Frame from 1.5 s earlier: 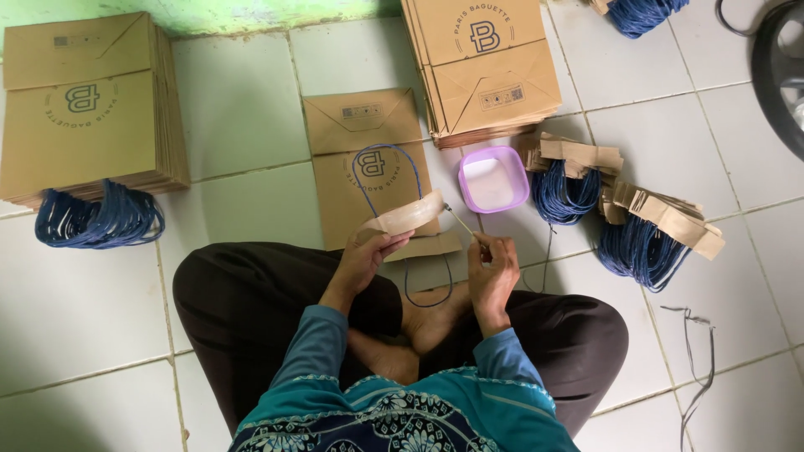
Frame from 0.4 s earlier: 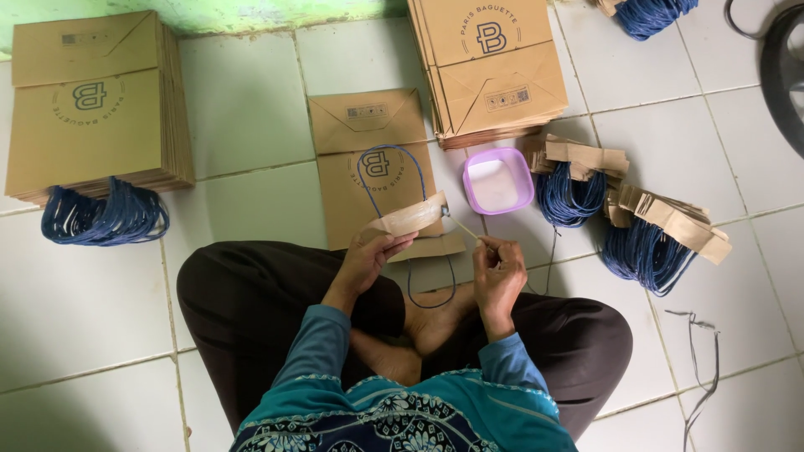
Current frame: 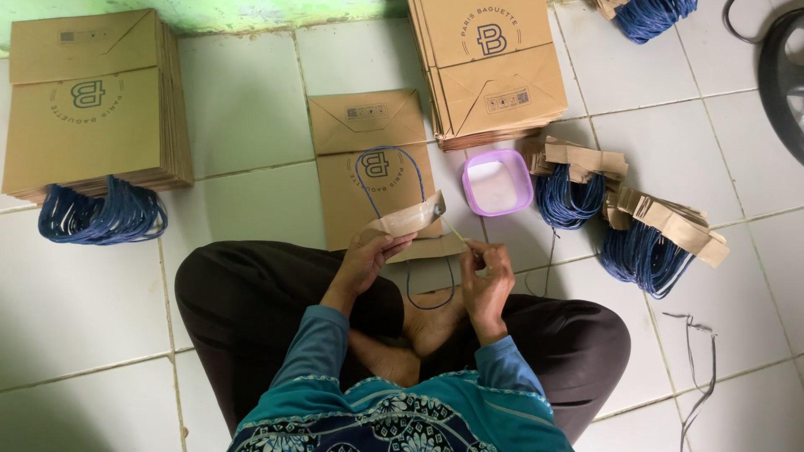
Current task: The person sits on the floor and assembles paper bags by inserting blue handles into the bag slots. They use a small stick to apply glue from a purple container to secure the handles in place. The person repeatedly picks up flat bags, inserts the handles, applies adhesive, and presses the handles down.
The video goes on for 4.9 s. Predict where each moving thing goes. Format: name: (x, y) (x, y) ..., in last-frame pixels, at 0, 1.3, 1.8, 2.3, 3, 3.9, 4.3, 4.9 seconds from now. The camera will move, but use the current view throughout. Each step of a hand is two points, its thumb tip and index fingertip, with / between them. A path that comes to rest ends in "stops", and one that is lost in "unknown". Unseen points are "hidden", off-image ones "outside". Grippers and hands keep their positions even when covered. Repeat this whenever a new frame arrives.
thin glue applicator stick: (452, 231) (412, 250) (432, 241) (445, 233) (411, 240) (464, 225) (409, 246) (409, 248)
left hand: (394, 236)/(399, 221) (367, 215)/(389, 201) (369, 217)/(392, 204) (372, 218)/(395, 205) (374, 218)/(391, 201) (374, 220)/(392, 203) (372, 218)/(382, 196) (382, 221)/(387, 221)
right hand: (471, 249)/(469, 243) (425, 271)/(423, 264) (442, 263)/(442, 259) (456, 255)/(456, 250) (428, 262)/(426, 257) (479, 245)/(478, 239) (427, 259)/(426, 262) (429, 260)/(428, 259)

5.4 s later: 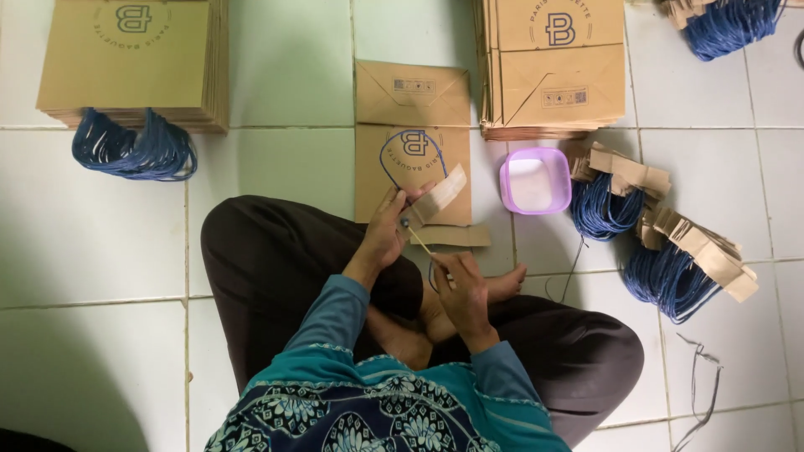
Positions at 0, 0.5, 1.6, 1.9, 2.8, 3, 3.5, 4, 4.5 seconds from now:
thin glue applicator stick: (420, 241) (422, 237) (432, 241) (443, 233) (524, 202) (521, 200) (520, 202) (485, 234) (462, 233)
right hand: (435, 262)/(432, 256) (437, 258)/(433, 255) (448, 255)/(442, 251) (457, 250)/(457, 248) (532, 211)/(530, 206) (530, 209)/(529, 206) (532, 215)/(531, 211) (500, 249)/(496, 245) (480, 253)/(478, 246)

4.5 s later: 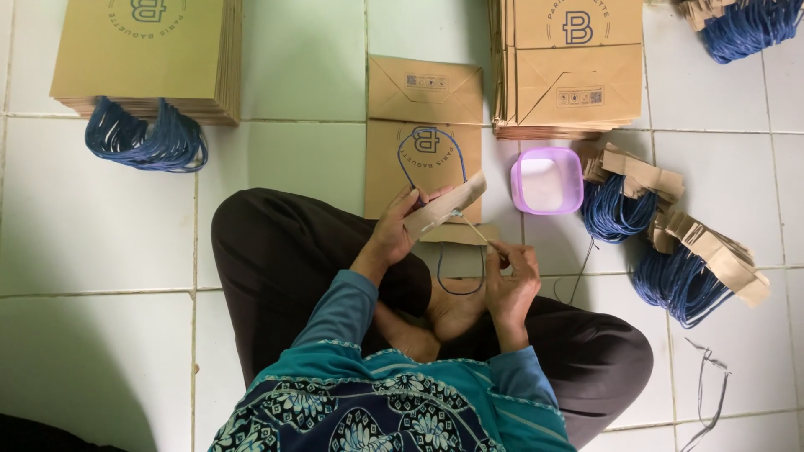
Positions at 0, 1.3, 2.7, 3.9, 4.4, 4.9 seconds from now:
thin glue applicator stick: (476, 231) (483, 231) (560, 199) (551, 207) stops
blue cord handle with paper strip: (443, 207) (448, 209) (451, 209) (544, 199) (455, 212) (445, 211)
left hand: (419, 186)/(426, 200) (422, 190)/(426, 204) (426, 193)/(432, 207) (398, 218)/(405, 185) (414, 194)/(414, 193) (414, 186)/(413, 186)
right hand: (494, 251)/(492, 244) (498, 249)/(495, 242) (570, 211)/(570, 210) (546, 231)/(543, 229) (478, 239)/(481, 229) (480, 229)/(478, 221)

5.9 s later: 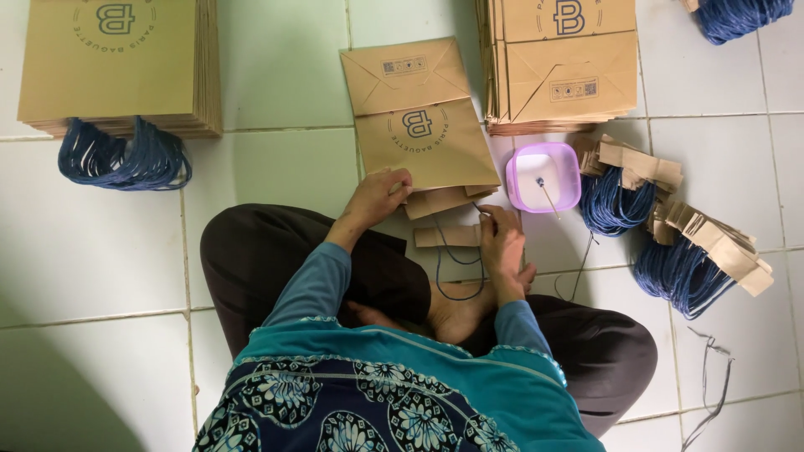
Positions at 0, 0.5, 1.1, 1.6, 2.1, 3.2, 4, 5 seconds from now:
right hand: (486, 216)/(482, 210) (469, 213)/(463, 207) (464, 214)/(461, 207) (464, 213)/(462, 205) (464, 213)/(461, 205) (464, 213)/(464, 206) (422, 223)/(420, 215) (465, 214)/(457, 204)

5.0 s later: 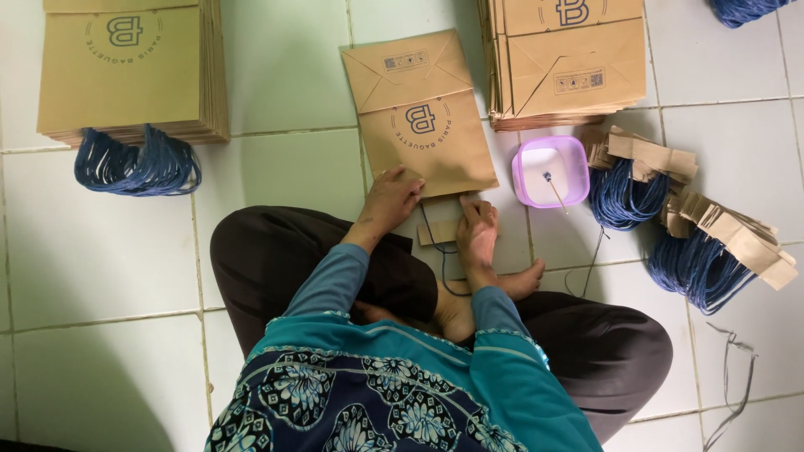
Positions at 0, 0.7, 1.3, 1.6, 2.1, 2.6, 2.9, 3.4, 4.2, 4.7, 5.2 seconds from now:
blue cord handle with paper strip: (441, 201) (442, 203) (465, 246) stops
blue cord handle with paper strip: (443, 232) (443, 232) (443, 232) (443, 232) (443, 232) (443, 232) (443, 232) (443, 232) (464, 234) (559, 248) (574, 236)
left hand: (417, 197)/(414, 195) (417, 198)/(415, 195) (416, 217)/(426, 189) (417, 224)/(423, 190) (418, 218)/(416, 183) (433, 179)/(428, 152) (438, 190)/(434, 159) (439, 192)/(437, 161) (436, 194)/(436, 166) (478, 244)/(474, 226) (449, 223)/(445, 208)
right hand: (468, 210)/(461, 200) (471, 210)/(461, 198) (417, 209)/(427, 184) (435, 171)/(450, 149) (415, 187)/(424, 163) (431, 192)/(430, 172) (456, 170)/(468, 147) (442, 186)/(450, 162) (481, 243)/(480, 236) (548, 242)/(547, 233) (523, 235)/(523, 231)

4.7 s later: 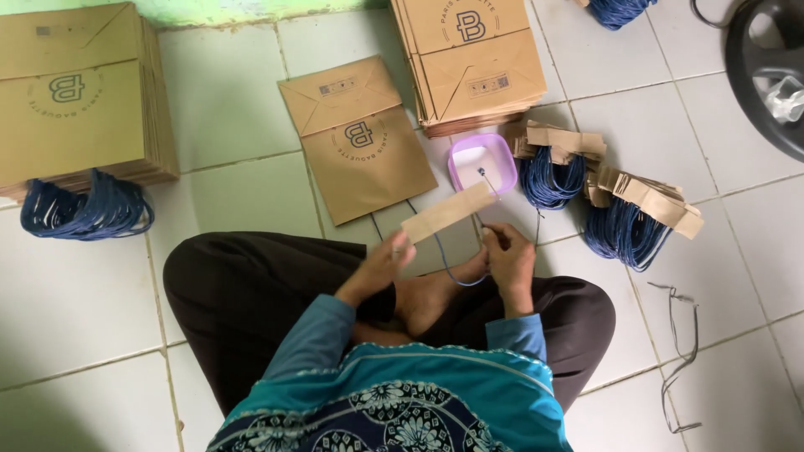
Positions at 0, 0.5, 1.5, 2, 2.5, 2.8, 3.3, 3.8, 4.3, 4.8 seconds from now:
thin glue applicator stick: (490, 183) (490, 183) (490, 183) (492, 182) (474, 184) (471, 187) (485, 182) (414, 215) (393, 225) (417, 215)
blue cord handle with paper strip: (447, 212) (397, 157) (307, 166) (325, 130) (321, 150) (333, 162) (321, 169) (303, 171) (321, 163) (325, 163)
left hand: (422, 241)/(420, 227) (394, 227)/(392, 215) (366, 210)/(388, 199) (381, 214)/(397, 206) (390, 218)/(397, 201) (392, 221)/(397, 201) (385, 212)/(404, 202) (398, 219)/(407, 206) stops
right hand: (487, 231)/(485, 224) (458, 226)/(458, 222) (461, 209)/(462, 206) (502, 193)/(503, 190) (487, 194)/(487, 190) (483, 194)/(483, 191) (496, 203)/(491, 197) (435, 228)/(433, 224) (411, 236)/(407, 232) (431, 227)/(429, 223)

